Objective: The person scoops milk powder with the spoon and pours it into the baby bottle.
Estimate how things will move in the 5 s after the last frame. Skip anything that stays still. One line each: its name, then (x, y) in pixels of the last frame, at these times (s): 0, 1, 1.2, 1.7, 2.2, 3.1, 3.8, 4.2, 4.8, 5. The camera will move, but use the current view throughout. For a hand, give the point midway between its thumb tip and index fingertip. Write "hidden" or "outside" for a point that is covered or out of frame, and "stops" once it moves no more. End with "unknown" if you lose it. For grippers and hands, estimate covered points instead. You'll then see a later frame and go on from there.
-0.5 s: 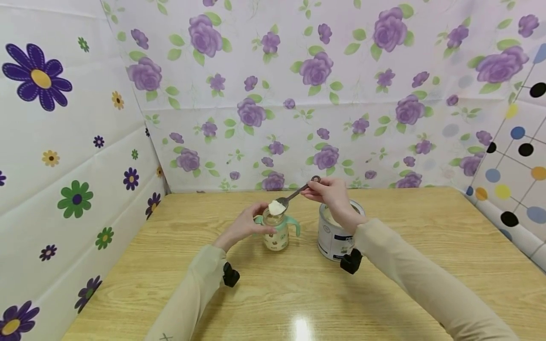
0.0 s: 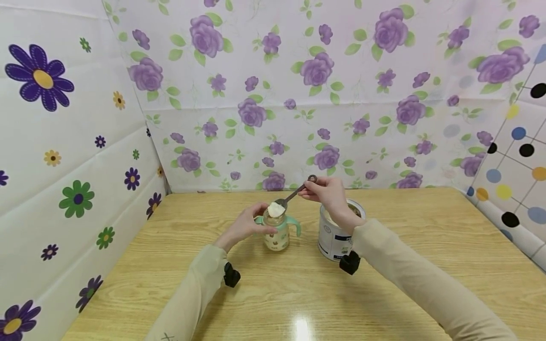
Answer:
brown long-handled spoon: (291, 196) (288, 200) (287, 201) (286, 206) (287, 209) (286, 208) (290, 197) (296, 191) (324, 178) (336, 178)
left hand: (273, 219) (273, 218) (273, 218) (274, 218) (273, 218) (273, 219) (274, 220) (274, 218) (275, 202) (282, 199)
right hand: (300, 182) (292, 189) (291, 191) (291, 197) (292, 200) (291, 198) (298, 187) (305, 181) (336, 170) (347, 170)

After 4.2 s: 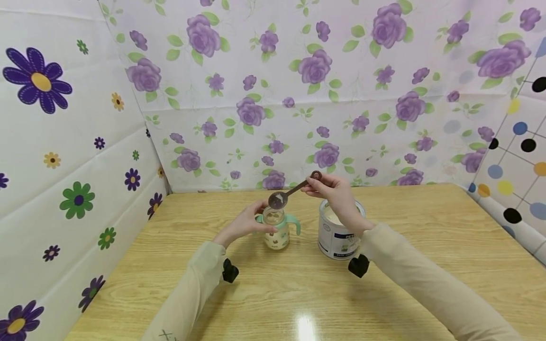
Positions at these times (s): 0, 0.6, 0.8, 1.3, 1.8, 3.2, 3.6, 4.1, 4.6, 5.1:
brown long-handled spoon: (294, 189) (322, 177) (334, 176) (352, 181) (356, 190) (351, 210) (353, 210) (352, 211) (352, 211) (354, 203)
left hand: (273, 217) (274, 201) (280, 198) (306, 201) (323, 207) (332, 211) stops
right hand: (303, 179) (334, 168) (345, 168) (360, 173) (362, 181) (350, 199) (351, 197) (353, 196) (354, 197) (360, 190)

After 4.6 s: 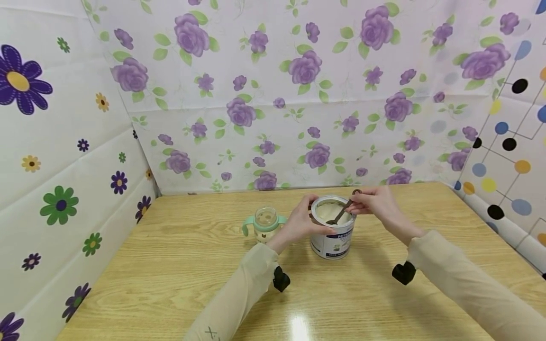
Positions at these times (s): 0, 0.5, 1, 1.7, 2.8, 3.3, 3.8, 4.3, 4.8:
brown long-handled spoon: (343, 210) (345, 203) (346, 198) (347, 198) (347, 199) (348, 198) (348, 198) (351, 195) (345, 187)
left hand: (323, 211) (322, 211) (322, 211) (323, 211) (323, 212) (323, 212) (322, 212) (316, 204) (295, 189)
right hand: (345, 196) (351, 190) (355, 188) (357, 187) (356, 188) (358, 188) (358, 188) (361, 185) (358, 178)

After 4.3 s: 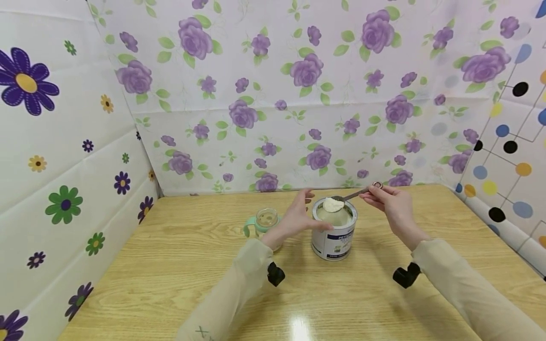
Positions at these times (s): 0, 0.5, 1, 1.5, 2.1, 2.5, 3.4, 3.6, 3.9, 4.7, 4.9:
brown long-handled spoon: (352, 196) (346, 188) (326, 184) (308, 187) (293, 191) (288, 193) (279, 199) (279, 199) (278, 201) (278, 204) (278, 207)
left hand: (317, 205) (296, 190) (272, 193) (265, 210) (265, 219) stops
right hand: (361, 187) (358, 179) (338, 175) (319, 175) (302, 181) (297, 181) (284, 185) (282, 187) (280, 189) (282, 195) (282, 196)

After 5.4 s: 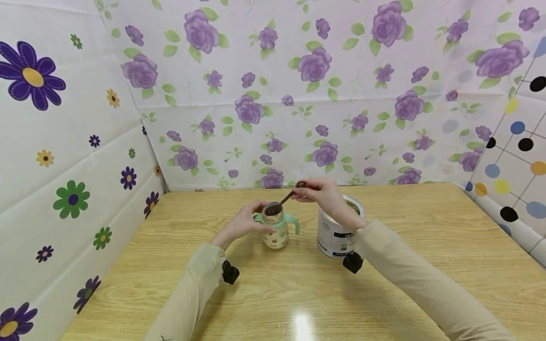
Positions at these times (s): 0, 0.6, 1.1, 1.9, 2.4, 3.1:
brown long-handled spoon: (285, 199) (293, 188) (315, 181) (350, 186) (355, 198) (353, 206)
right hand: (290, 188) (303, 176) (326, 170) (360, 175) (361, 184) (358, 190)

